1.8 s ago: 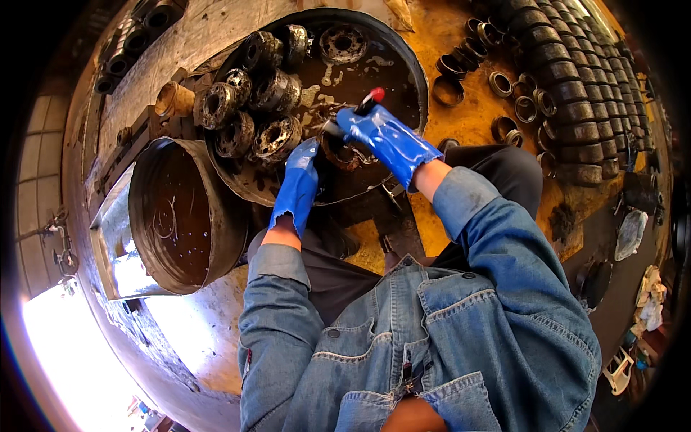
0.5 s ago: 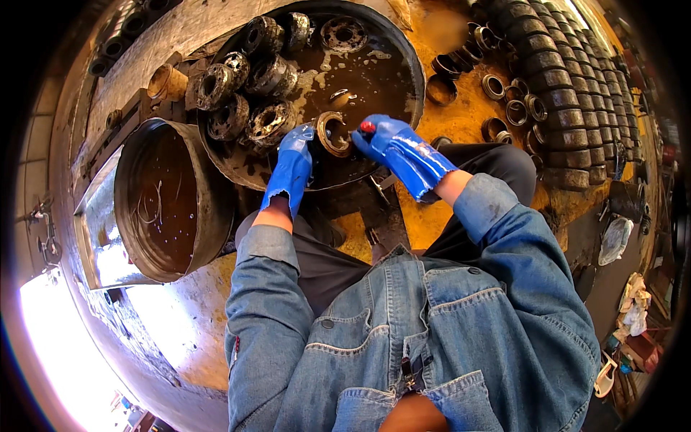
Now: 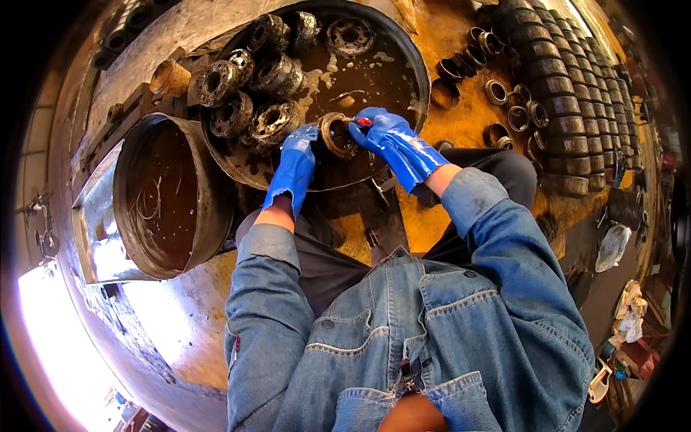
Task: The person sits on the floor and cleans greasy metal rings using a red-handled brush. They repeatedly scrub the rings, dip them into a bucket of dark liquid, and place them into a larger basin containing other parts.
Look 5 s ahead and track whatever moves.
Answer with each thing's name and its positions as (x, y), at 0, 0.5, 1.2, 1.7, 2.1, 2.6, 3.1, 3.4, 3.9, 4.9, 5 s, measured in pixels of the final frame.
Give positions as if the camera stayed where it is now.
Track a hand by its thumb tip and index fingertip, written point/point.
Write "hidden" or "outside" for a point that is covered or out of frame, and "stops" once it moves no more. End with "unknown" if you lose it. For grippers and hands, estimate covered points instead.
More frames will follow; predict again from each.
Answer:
red-tipped black brush: (361, 126) (362, 137) (363, 114) (361, 123) (365, 121) (383, 112) (377, 134) (361, 118) (368, 119) (356, 111) (371, 106)
left hand: (313, 129)/(317, 125) (317, 131)/(323, 125) (318, 129)/(324, 124) (316, 131)/(322, 126) (319, 139)/(322, 129) (318, 134)/(320, 125) (329, 138)/(329, 129) (317, 135)/(318, 129) stops
right hand: (352, 130)/(359, 125) (354, 133)/(353, 124) (351, 119)/(354, 128) (353, 125)/(359, 121) (346, 126)/(347, 129) (370, 106)/(381, 122) (360, 137)/(370, 144) (357, 125)/(368, 128) (356, 124)/(365, 123) (348, 118)/(352, 132) (354, 108)/(351, 125)

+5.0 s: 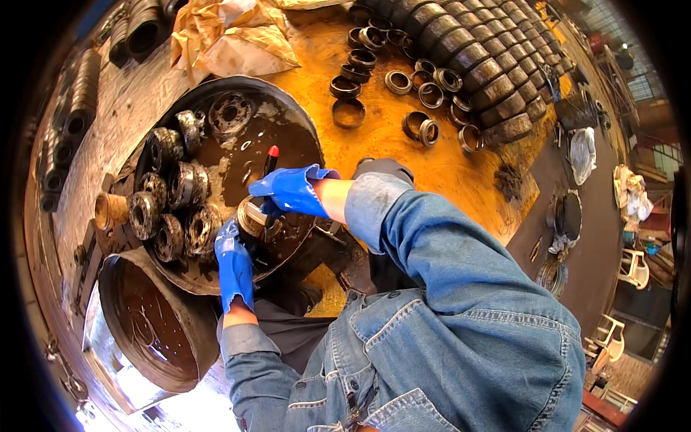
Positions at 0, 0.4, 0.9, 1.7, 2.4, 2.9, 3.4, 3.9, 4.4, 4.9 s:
red-tipped black brush: (267, 179) (255, 232) (266, 187) (246, 217) (251, 221) (254, 205) (253, 216) (262, 196) (270, 187) (256, 227)
greasy metal bearing ring: (254, 217) (247, 222) (246, 227) (236, 232) hidden hidden (244, 222) (256, 227) (252, 235) (246, 228)
left hand: (241, 221)/(245, 210) (236, 221)/(239, 214) (233, 217)/(230, 217) (238, 228)/(223, 222) unknown
right hand: (253, 191)/(260, 205) (252, 228)/(259, 220) (257, 218)/(256, 217) (256, 227)/(258, 222) (260, 228)/(260, 224) (254, 218)/(258, 218) (260, 225)/(263, 221) (266, 216)/(267, 218) (264, 205)/(264, 213) (266, 231)/(262, 223)

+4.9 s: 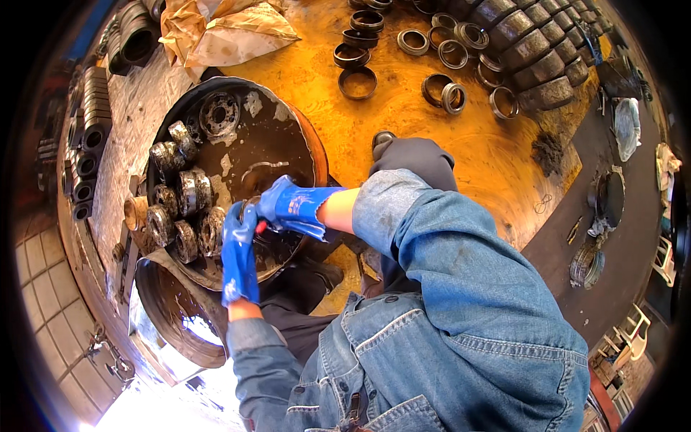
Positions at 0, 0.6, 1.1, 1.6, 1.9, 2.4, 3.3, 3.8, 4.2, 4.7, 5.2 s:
red-tipped black brush: (265, 221) (273, 186) (261, 191) (273, 218) (267, 195) (260, 199) (250, 200) (267, 178) (269, 156) (266, 167) (263, 171)
left hand: (249, 213)/(241, 209) (252, 215)/(246, 212) (247, 206)/(251, 207) (256, 201)/(253, 202) (263, 221)/(248, 218) (261, 201)/(261, 198) (256, 217)/(255, 205) (262, 216)/(257, 206) (270, 216)/(263, 202) (276, 222)/(268, 210) (275, 226)/(263, 210)
right hand: (273, 225)/(271, 215) (277, 205)/(277, 209) (266, 212)/(268, 212) (276, 218)/(277, 211) (262, 212)/(278, 205) (265, 203)/(274, 196) (248, 204)/(248, 198) (258, 194)/(268, 187) (261, 166)/(275, 158) (254, 174)/(267, 171) (252, 178)/(267, 176)

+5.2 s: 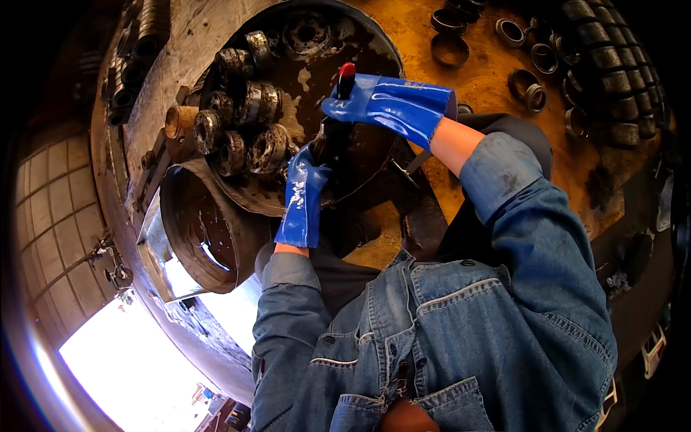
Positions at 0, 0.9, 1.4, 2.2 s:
red-tipped black brush: (341, 102) (344, 96) (339, 96) (352, 83)
greasy metal bearing ring: (323, 145) (330, 135) (327, 140) (333, 127)
left hand: (335, 161)/(326, 142) (339, 148)/(330, 131) (340, 152)/(332, 133) (339, 132)/(328, 121)
right hand: (329, 105)/(343, 108) (342, 97)/(353, 95) (329, 98)/(346, 96) (339, 91)/(356, 96)

